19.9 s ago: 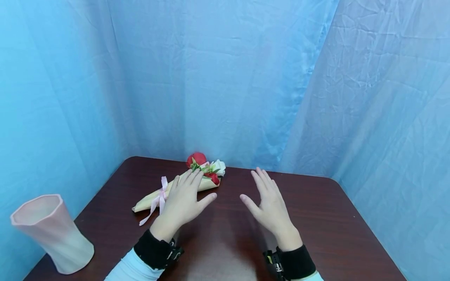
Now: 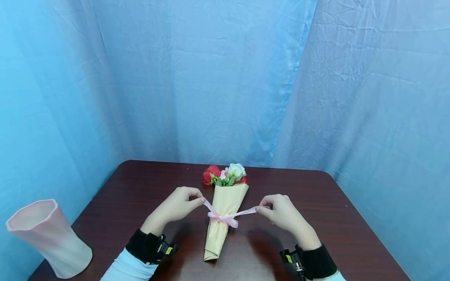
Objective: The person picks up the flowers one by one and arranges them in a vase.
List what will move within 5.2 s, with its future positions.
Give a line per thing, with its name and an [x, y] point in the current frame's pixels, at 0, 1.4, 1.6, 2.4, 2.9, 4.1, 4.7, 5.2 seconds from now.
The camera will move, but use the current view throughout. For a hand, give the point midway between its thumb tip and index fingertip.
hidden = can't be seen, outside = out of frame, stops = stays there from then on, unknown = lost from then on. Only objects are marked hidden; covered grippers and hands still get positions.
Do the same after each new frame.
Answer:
left hand: [205, 202] [201, 192] [200, 191] [194, 187] [189, 184] [178, 177] [169, 175] [162, 177]
right hand: [259, 210] [261, 201] [262, 199] [265, 196] [267, 195] [274, 191] [282, 190] [289, 195]

